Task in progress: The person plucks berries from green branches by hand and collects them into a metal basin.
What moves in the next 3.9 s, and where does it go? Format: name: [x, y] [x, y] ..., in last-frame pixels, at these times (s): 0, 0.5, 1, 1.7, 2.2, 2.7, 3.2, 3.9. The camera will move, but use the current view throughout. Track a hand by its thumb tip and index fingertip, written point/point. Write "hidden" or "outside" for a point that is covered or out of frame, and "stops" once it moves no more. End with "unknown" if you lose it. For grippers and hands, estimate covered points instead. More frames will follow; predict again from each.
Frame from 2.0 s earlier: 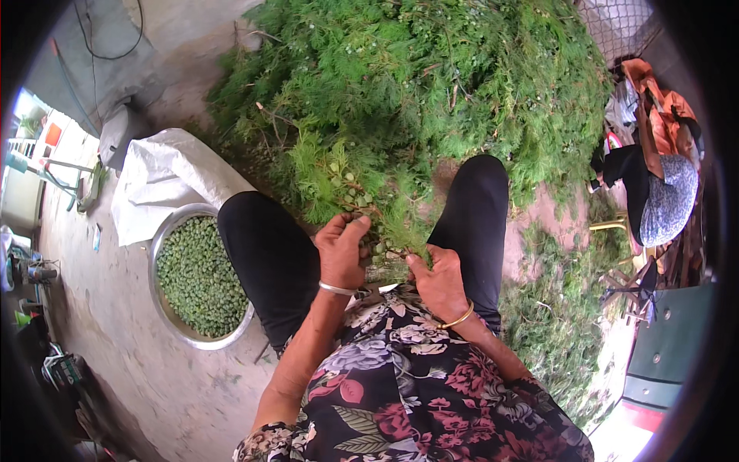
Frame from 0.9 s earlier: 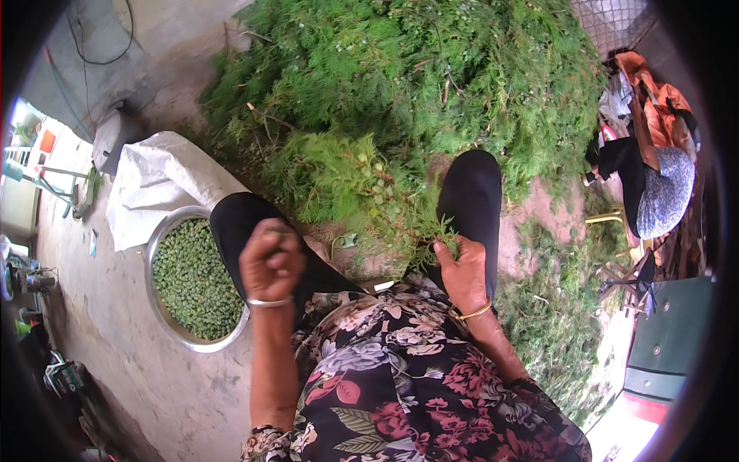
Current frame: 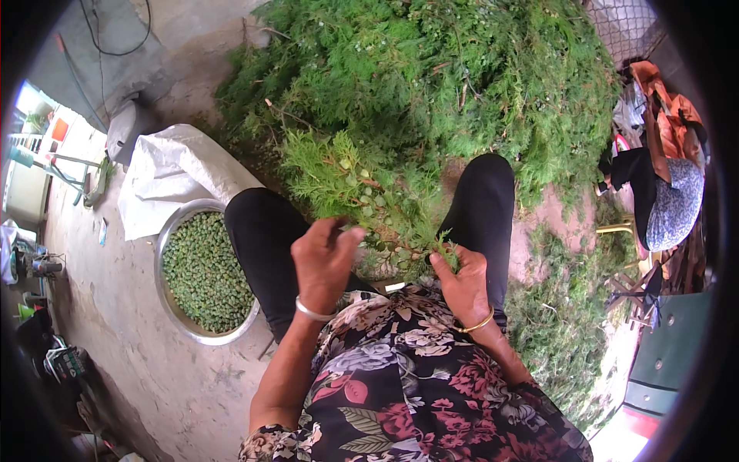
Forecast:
leafy green cypress sprig with berries: [364, 196] [353, 213] [361, 200] [346, 215] [377, 188] [370, 197] [369, 197] [375, 189]
left hand: [350, 228]/[347, 224] [290, 221]/[291, 220] [395, 257]/[380, 246] [377, 260]/[375, 256] [349, 259]/[362, 261] [393, 250]/[393, 244] [388, 253]/[388, 243] [349, 253]/[354, 253]
right hand: [432, 257]/[437, 253] [424, 260]/[435, 261] [424, 256]/[434, 254] [413, 270]/[425, 262] [440, 253]/[440, 253] [434, 263]/[433, 261] [438, 259]/[440, 256] [438, 256]/[444, 253]

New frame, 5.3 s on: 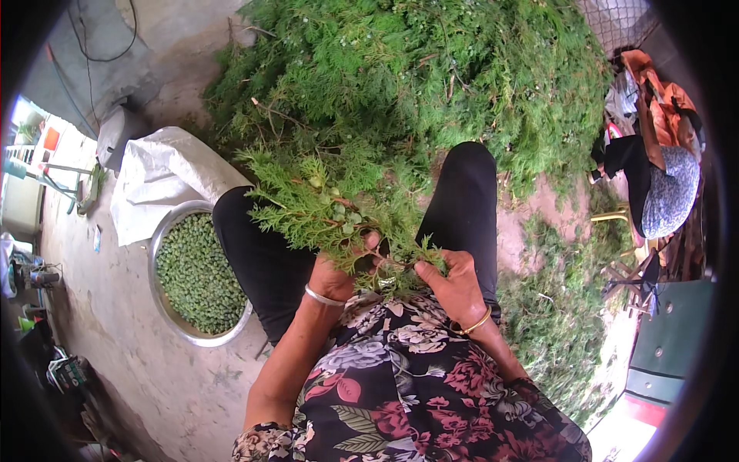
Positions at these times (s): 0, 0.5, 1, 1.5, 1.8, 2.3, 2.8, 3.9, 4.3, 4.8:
leafy green cypress sprig with berries: [335, 216] [344, 196] [333, 219] [323, 216] [336, 209] [330, 223] [361, 175] [331, 216] [380, 155] [351, 156]
left hand: [375, 235]/[367, 218] [314, 225]/[328, 219] [382, 267]/[377, 237] [373, 256]/[371, 235] [375, 259]/[375, 239] [381, 279]/[386, 265] [362, 252]/[370, 239] [374, 270]/[375, 259] [176, 241]/[181, 233] [207, 242]/[210, 227]
right hand: [419, 264]/[426, 258] [426, 261]/[426, 257] [415, 265]/[419, 257] [408, 263]/[409, 258] [408, 265]/[405, 262] [408, 266]/[409, 265] [423, 252]/[422, 255] [394, 260]/[400, 254] [434, 237]/[437, 245] [423, 248]/[430, 240]

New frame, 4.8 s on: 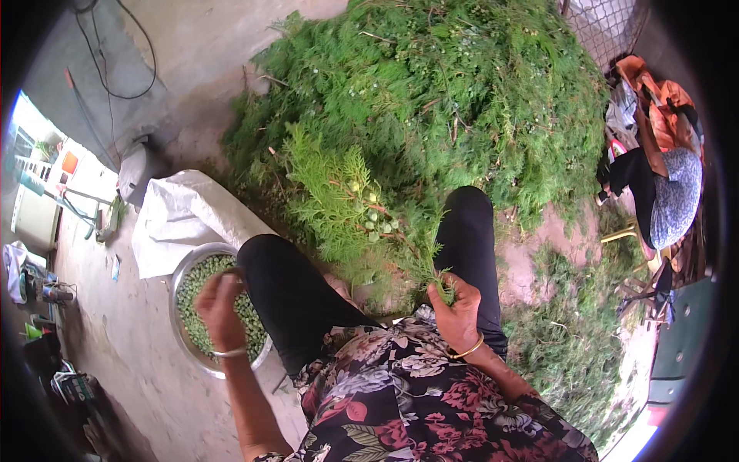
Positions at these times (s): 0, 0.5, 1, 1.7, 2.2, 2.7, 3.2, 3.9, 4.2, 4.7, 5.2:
leafy green cypress sprig with berries: [361, 208] [330, 235] [345, 253] [340, 245] [347, 246] [348, 253] [357, 244] [351, 253] [343, 264] [342, 257] [339, 263]
left hand: [232, 283]/[235, 270] [365, 268]/[355, 244] [359, 291]/[354, 261] [396, 280]/[379, 278] [365, 285]/[363, 279] [395, 287]/[382, 276] [339, 287]/[347, 283] [366, 295]/[350, 308] [382, 301]/[374, 299] [378, 297]/[365, 291] [364, 301]/[358, 300]
right hand: [428, 289]/[435, 281] [396, 326]/[423, 266] [395, 292]/[404, 283] [403, 296]/[406, 298] [402, 296]/[409, 290] [405, 298]/[408, 291] [404, 293]/[419, 280] [404, 295]/[416, 284] [398, 299]/[411, 287] [399, 296]/[412, 283] [395, 301]/[408, 289]

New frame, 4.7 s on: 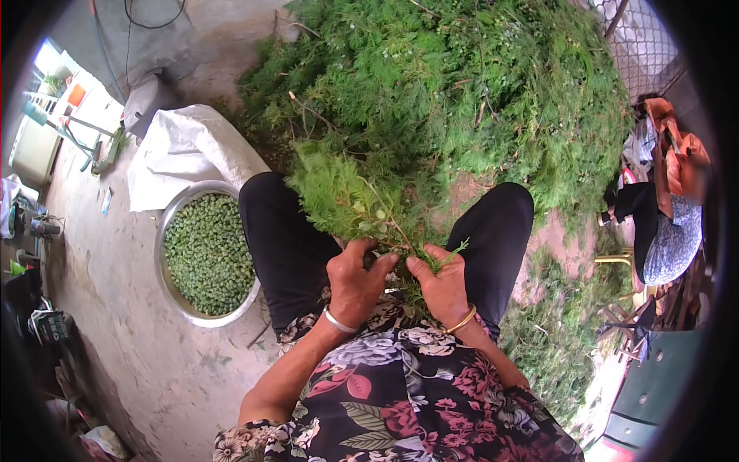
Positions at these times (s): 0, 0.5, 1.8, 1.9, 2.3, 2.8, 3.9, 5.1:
leafy green cypress sprig with berries: [356, 208] [351, 213] [350, 222] [348, 219] [343, 222] [341, 225] [462, 189] [354, 203]
left hand: [387, 256]/[375, 248] [373, 258]/[367, 256] [377, 255]/[370, 255] [373, 264]/[366, 264] [374, 257]/[369, 260] [367, 255]/[368, 247] [182, 244]/[175, 236] [191, 220]/[179, 207]
right hand: [408, 260]/[422, 250] [403, 265]/[416, 256] [404, 268]/[413, 262] [404, 268]/[413, 263] [402, 269]/[416, 277] [403, 273]/[413, 264] [479, 253]/[461, 272] [413, 252]/[429, 262]

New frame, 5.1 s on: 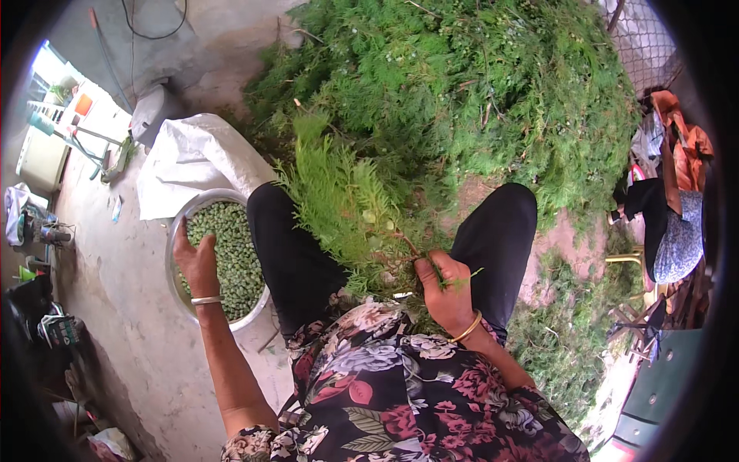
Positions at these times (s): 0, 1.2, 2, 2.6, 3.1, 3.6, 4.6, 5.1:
leafy green cypress sprig with berries: [358, 211] [360, 235] [357, 245] [353, 245] [353, 250] [409, 200] [372, 192] [377, 210]
left hand: [199, 230]/[187, 218] [351, 273]/[352, 266] [256, 251]/[262, 243] [366, 256]/[356, 248] [368, 264]/[360, 264] [216, 250]/[204, 236] [384, 225]/[380, 232] [369, 214]/[370, 223]
right hand: [417, 260]/[434, 269] [414, 268]/[429, 274] [414, 278]/[427, 280] [414, 295]/[415, 276] [412, 302]/[413, 278] [451, 243]/[447, 242] [478, 235]/[442, 248] [401, 287]/[413, 298]

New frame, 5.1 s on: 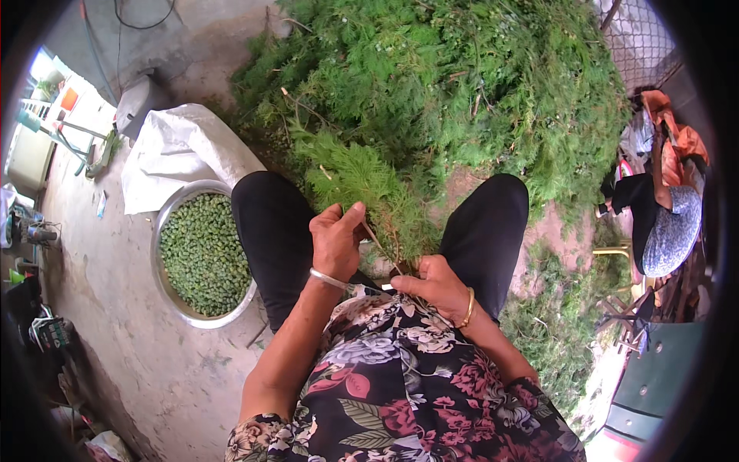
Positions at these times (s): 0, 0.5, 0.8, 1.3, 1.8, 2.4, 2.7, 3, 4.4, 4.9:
leafy green cypress sprig with berries: [367, 199] [676, 295] hidden hidden hidden hidden hidden hidden hidden hidden
forked cypress branch with long bare stem: [323, 125] [323, 125] [323, 125] [323, 125] [377, 138] [530, 34] outside outside [379, 9] [388, 2]
left hand: [359, 203]/[360, 212] [329, 203]/[331, 205] [339, 202]/[340, 204] [372, 204]/[360, 191] [339, 198]/[327, 191] [405, 169]/[407, 163] [424, 165]/[431, 148] [407, 113]/[396, 113] [356, 60]/[366, 60] [370, 53]/[377, 54]
right hand: [393, 277]/[404, 289] [658, 294]/[646, 282] [615, 238]/[601, 235] [484, 111]/[480, 113] [458, 123]/[458, 122] [435, 123]/[446, 144] [434, 128]/[443, 131] [426, 118]/[434, 112] [382, 127]/[381, 112] [394, 138]/[387, 130]

